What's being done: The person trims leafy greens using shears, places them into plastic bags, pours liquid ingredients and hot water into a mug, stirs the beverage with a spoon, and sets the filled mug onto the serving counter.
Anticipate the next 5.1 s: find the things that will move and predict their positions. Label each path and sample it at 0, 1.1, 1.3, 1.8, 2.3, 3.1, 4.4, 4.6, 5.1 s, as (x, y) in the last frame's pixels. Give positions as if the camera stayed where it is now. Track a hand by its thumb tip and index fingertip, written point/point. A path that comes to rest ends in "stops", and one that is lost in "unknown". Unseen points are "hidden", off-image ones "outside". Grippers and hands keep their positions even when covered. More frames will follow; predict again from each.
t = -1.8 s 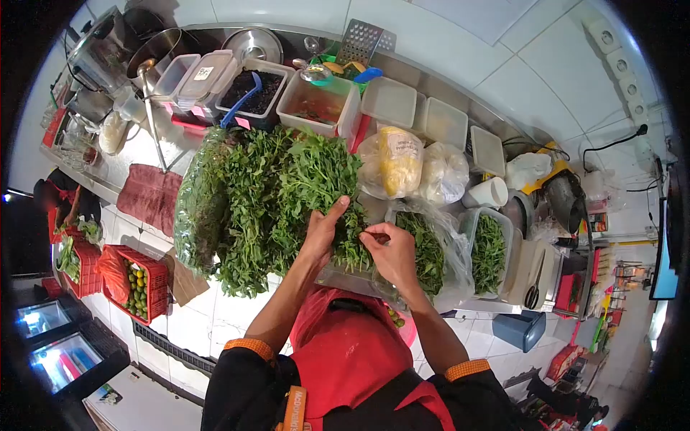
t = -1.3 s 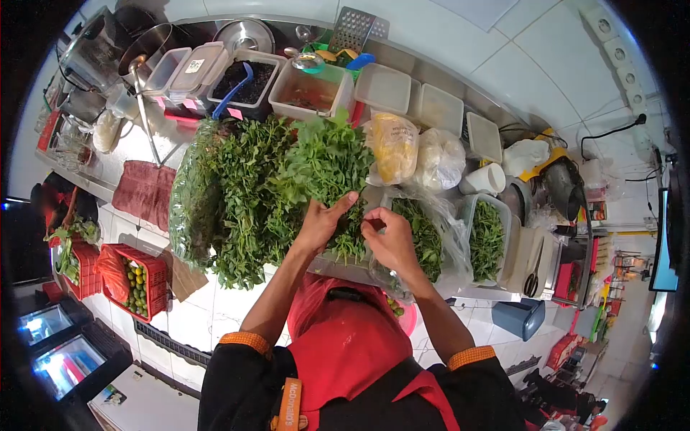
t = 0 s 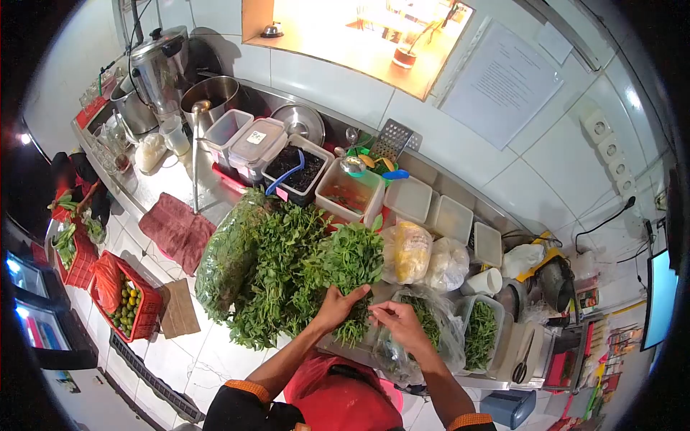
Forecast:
bunch of leafy greens: (349, 272) (365, 275) (362, 274) (356, 272) (361, 272) (355, 271) (364, 275) (359, 269) (361, 274)
single leafy sprig: hidden hidden hidden hidden hidden hidden hidden (382, 330) (439, 345)
left hand: (365, 286)/(353, 301) (376, 294)/(376, 289) (373, 289)/(371, 286) (357, 273)/(366, 280) (364, 279)/(352, 282) (368, 277)/(365, 286) (366, 274)/(366, 283) (360, 268)/(358, 273) (360, 276)/(348, 269)
right hand: (372, 315)/(370, 307) (374, 320)/(376, 315) (374, 320)/(376, 317) (380, 316)/(385, 311) (377, 313)/(380, 305) (379, 322)/(379, 318) (386, 340)/(392, 337) (412, 352)/(414, 348) (457, 355)/(459, 352)

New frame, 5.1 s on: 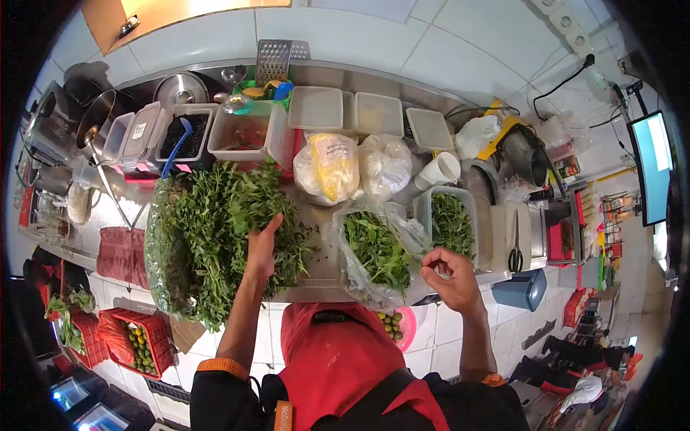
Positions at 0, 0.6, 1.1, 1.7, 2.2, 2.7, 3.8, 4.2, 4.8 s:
bunch of leafy greens: (270, 215) (289, 211) stops
single leafy sprig: (395, 264) (400, 255) (403, 256) (365, 216) (349, 209) (379, 165) (392, 134) (397, 190) (420, 228)
black-handled shears: (516, 247) (516, 247) (516, 247) (516, 247) (516, 247) (519, 243) (519, 248) (467, 289) (454, 290)
left hand: (282, 215)/(273, 211) (372, 266)/(365, 236) (375, 275)/(377, 264) (338, 250)/(339, 238) (326, 228)/(328, 217) (357, 189)/(362, 173) (376, 175)/(385, 147) (371, 210)/(372, 192) (399, 239)/(406, 230)
right hand: (422, 271)/(424, 265) (427, 263)/(430, 256) (418, 266)/(420, 259) (420, 272)/(417, 255) (409, 269)/(410, 256) (516, 252)/(522, 249) (520, 262)/(523, 250) (479, 315)/(471, 285) (464, 321)/(468, 289)

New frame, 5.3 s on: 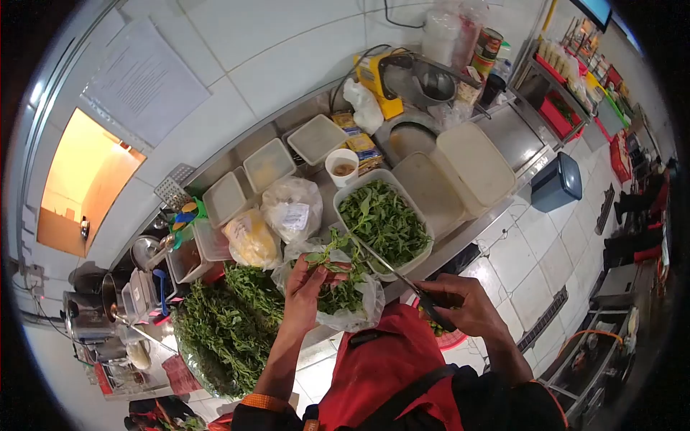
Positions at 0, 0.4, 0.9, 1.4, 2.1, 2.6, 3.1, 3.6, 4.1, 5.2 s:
single leafy sprig: (336, 250) (367, 226) (341, 214) (341, 217) (356, 229) (303, 279) hidden hidden hidden hidden
black-handled shears: (410, 286) (440, 270) (438, 267) (421, 266) (429, 256) (445, 252) (404, 273) (409, 259) (399, 257) (408, 239)
left hand: (323, 267)/(329, 255) (346, 249)/(353, 241) (332, 240)/(336, 231) (329, 232)/(329, 221) (348, 233)/(349, 225) (294, 284)/(294, 273) (284, 288)/(279, 285) (280, 310)/(267, 315) (274, 322)/(256, 315) (259, 319)/(245, 315)
right hand: (428, 309)/(418, 284) (445, 297)/(437, 272) (446, 299)/(436, 277) (449, 288)/(426, 282) (443, 271)/(426, 272) (459, 265)/(448, 258) (423, 286)/(419, 267) (419, 266)/(419, 241) (407, 262)/(408, 239) (414, 261)/(419, 239)

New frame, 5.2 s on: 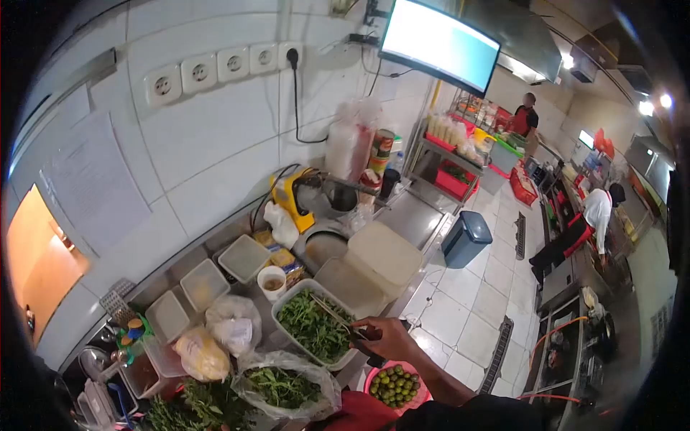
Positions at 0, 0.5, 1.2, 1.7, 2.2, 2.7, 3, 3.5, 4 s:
black-handled shears: (347, 325) (358, 308) (375, 281) hidden hidden hidden hidden hidden hidden

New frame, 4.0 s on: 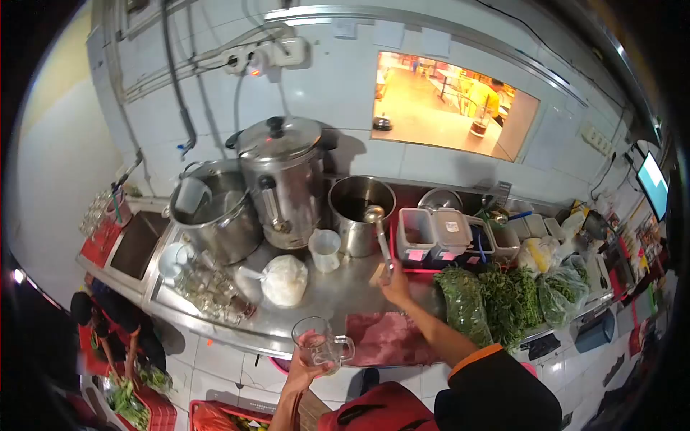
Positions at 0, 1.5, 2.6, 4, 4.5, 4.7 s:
clear glass mug: (318, 345) (372, 256) (364, 288) stops
long steel ladle: (383, 244) (401, 183) (387, 240) (383, 254) stops
translucent plastic measuring jug: (325, 250) (325, 250) (325, 250) (432, 303) (372, 123) (278, 121)
steel urn lid with black knob: (278, 138) (278, 138) (278, 138) (279, 140) (267, 185) (232, 299)
left hand: (335, 367)/(313, 332) (380, 271)/(361, 250) (368, 301)/(349, 275) (288, 121)/(279, 117) (248, 159)/(242, 157) (222, 277)/(217, 268)
right hand: (386, 276)/(393, 261) (404, 181)/(410, 184) (396, 271)/(399, 261) (458, 301)/(462, 307) (402, 123)/(401, 114) (278, 104)/(281, 102)

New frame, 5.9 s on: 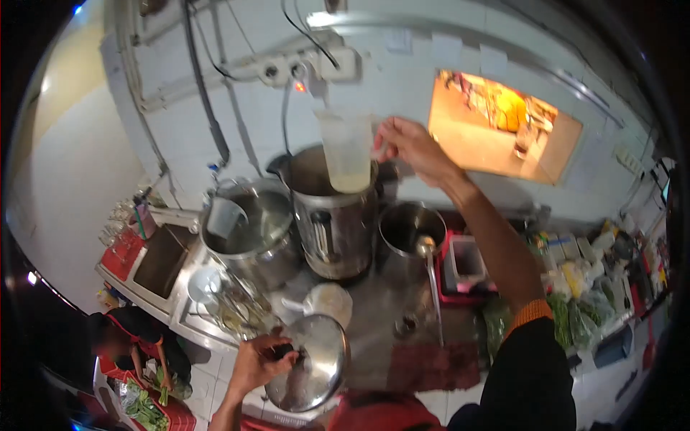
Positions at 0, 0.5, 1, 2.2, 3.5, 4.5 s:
translucent plastic measuring jug: (347, 151) (450, 275) (442, 320) (433, 315) (423, 309) (373, 152)
steel urn lid with black knob: (307, 362) (327, 366) (339, 368) (336, 368) (333, 367) (315, 332)
left hand: (295, 358)/(287, 344) (320, 358)/(314, 342) (336, 362)/(329, 346) (331, 363)/(324, 348) (327, 362)/(320, 347) (305, 330)/(292, 309)
right hand: (382, 128)/(377, 140) (487, 278)/(479, 284) (461, 323)/(465, 326) (449, 315)/(455, 313) (436, 311)/(439, 304) (390, 162)/(388, 153)

